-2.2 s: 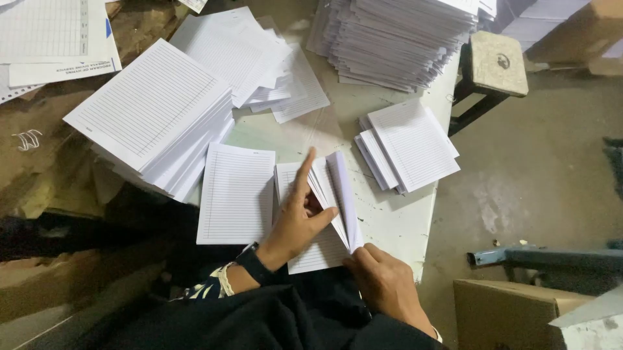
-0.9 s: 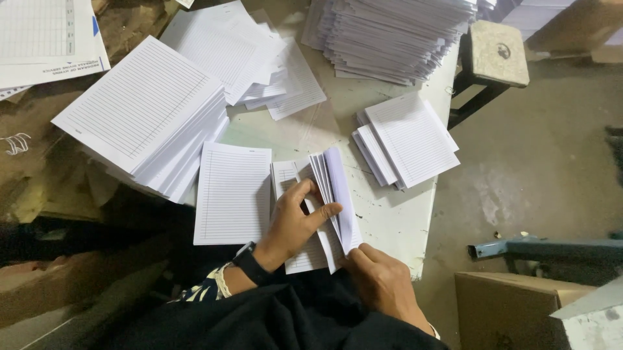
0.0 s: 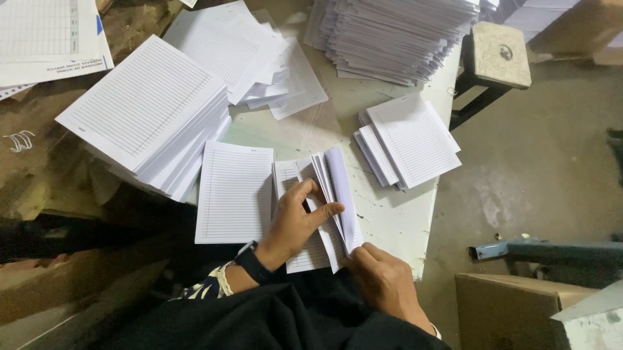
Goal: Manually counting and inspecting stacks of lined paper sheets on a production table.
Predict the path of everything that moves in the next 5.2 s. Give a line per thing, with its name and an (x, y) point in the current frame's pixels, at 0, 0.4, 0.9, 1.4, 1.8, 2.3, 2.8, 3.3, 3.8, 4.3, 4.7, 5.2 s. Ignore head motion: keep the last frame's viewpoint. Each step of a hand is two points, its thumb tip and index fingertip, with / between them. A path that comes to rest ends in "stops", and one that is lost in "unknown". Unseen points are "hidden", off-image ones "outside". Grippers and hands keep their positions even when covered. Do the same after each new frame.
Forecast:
left hand: (344, 207)/(326, 205) (322, 196)/(312, 194) (345, 208)/(326, 197) (342, 205)/(326, 194) (322, 198)/(311, 192) (344, 206)/(327, 194) (340, 204)/(323, 195) (318, 198)/(310, 166) (340, 204)/(325, 194) (339, 203)/(322, 193) (318, 198)/(304, 164) (342, 206)/(324, 195)
right hand: (346, 264)/(352, 264) (345, 260)/(367, 264) (345, 261)/(354, 267) (345, 259)/(360, 271) (347, 258)/(366, 264) (346, 263)/(351, 266) (345, 263)/(352, 265) (345, 260)/(359, 262) (346, 262)/(355, 269) (345, 260)/(357, 270) (345, 259)/(365, 262) (345, 264)/(350, 265)

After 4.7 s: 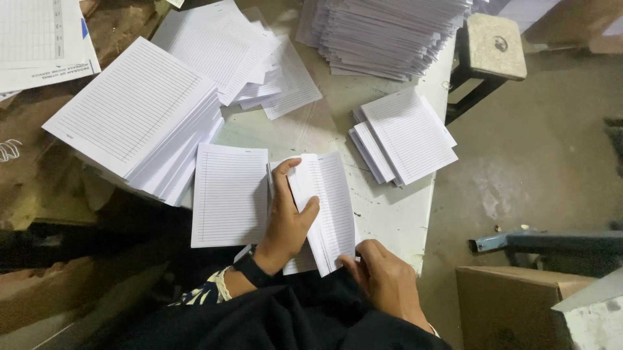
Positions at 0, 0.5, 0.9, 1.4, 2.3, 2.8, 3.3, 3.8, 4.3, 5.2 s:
left hand: (313, 198)/(298, 164) (337, 206)/(319, 195) (334, 202)/(317, 194) (314, 198)/(320, 181) (326, 199)/(315, 194) (336, 205)/(321, 195) (334, 203)/(318, 193) (313, 199)/(309, 168) (336, 204)/(319, 195) (318, 198)/(322, 193)
right hand: (342, 259)/(362, 262) (343, 264)/(347, 265) (342, 266)/(347, 265) (343, 259)/(356, 269) (344, 262)/(353, 268) (340, 262)/(348, 266) (342, 261)/(353, 269) (344, 259)/(357, 262) (342, 263)/(347, 267) (341, 265)/(347, 267)

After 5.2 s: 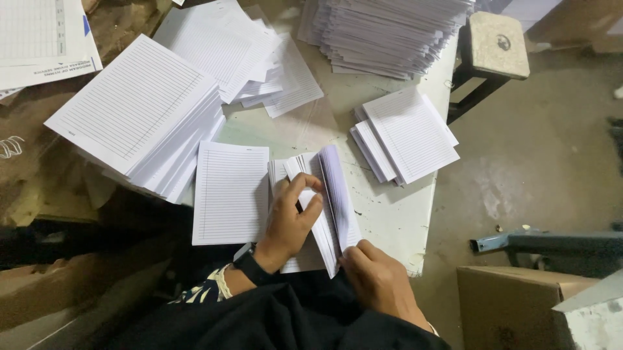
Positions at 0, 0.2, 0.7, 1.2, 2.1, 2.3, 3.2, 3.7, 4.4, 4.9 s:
left hand: (318, 196)/(321, 191) (337, 204)/(320, 194) (334, 202)/(318, 192) (316, 199)/(307, 172) (335, 203)/(317, 194) (334, 202)/(317, 195) (330, 200)/(321, 192) (334, 201)/(318, 195) (314, 197)/(323, 186) (335, 201)/(318, 193)

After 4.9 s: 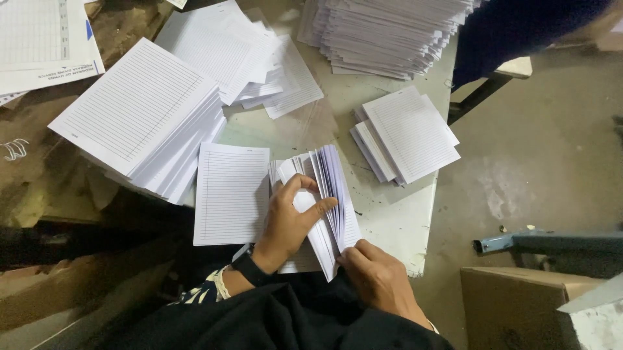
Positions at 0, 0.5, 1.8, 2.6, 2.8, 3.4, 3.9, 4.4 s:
left hand: (334, 201)/(318, 193) (333, 201)/(319, 192) (336, 206)/(317, 194) (331, 201)/(316, 195) (323, 200)/(316, 195) (315, 201)/(319, 177) (332, 204)/(316, 187) (328, 201)/(317, 189)

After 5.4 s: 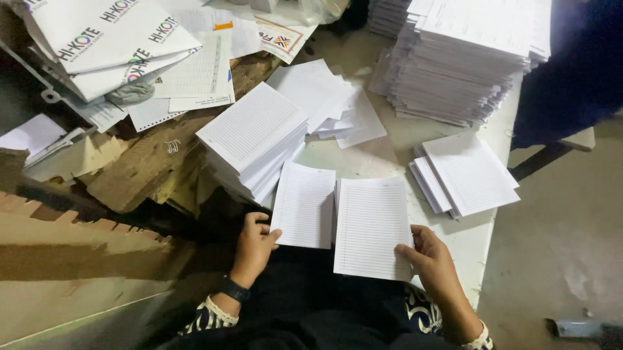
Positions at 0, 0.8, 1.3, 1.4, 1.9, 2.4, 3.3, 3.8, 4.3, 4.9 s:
bundle of lined sheets: (373, 227) (378, 229) (371, 258) (375, 244) (387, 225) (389, 225) (448, 206) (471, 167) stops
left hand: (279, 231)/(267, 217) (346, 255)/(340, 241) (340, 215)/(345, 210) (335, 207)/(337, 205) (353, 217)/(346, 202) (359, 217)/(347, 209) (404, 212)/(399, 197) (368, 209)/(370, 198) (345, 222)/(346, 210) (392, 219)/(396, 216)
right hand: (401, 246)/(399, 231) (399, 249)/(404, 236) (416, 242)/(407, 229) (457, 226)/(422, 223) (431, 234)/(440, 221) (416, 232)/(429, 222) (492, 202)/(493, 195) (512, 155)/(504, 148) (513, 146)/(507, 139) (411, 269)/(419, 274)

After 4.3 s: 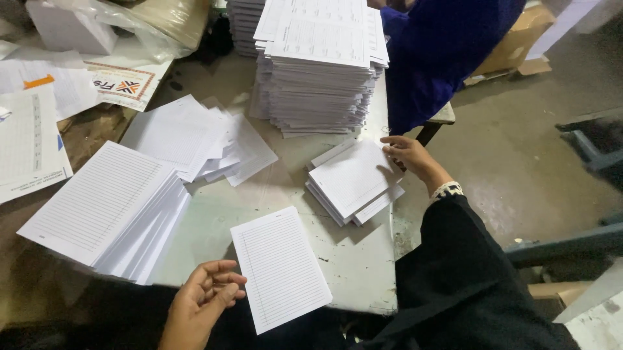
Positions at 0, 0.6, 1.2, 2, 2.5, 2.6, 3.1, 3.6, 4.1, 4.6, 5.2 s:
left hand: (236, 285)/(236, 268) (284, 264)/(288, 259) (262, 304)/(244, 264) (287, 259)/(285, 254) (286, 261)/(283, 256) (286, 261)/(283, 255) (284, 257)/(285, 253) (280, 250)/(276, 243) (296, 264)/(270, 239) (292, 267)/(267, 240) (291, 267)/(266, 241)
right hand: (385, 149)/(380, 142) (321, 306)/(330, 307) (321, 307)/(327, 299) (319, 296)/(337, 304) (318, 297)/(334, 304) (310, 299)/(329, 306) (314, 300)/(327, 302) (308, 304)/(320, 309) (320, 309)/(321, 313) (318, 310)/(315, 312) (314, 308)/(317, 311)

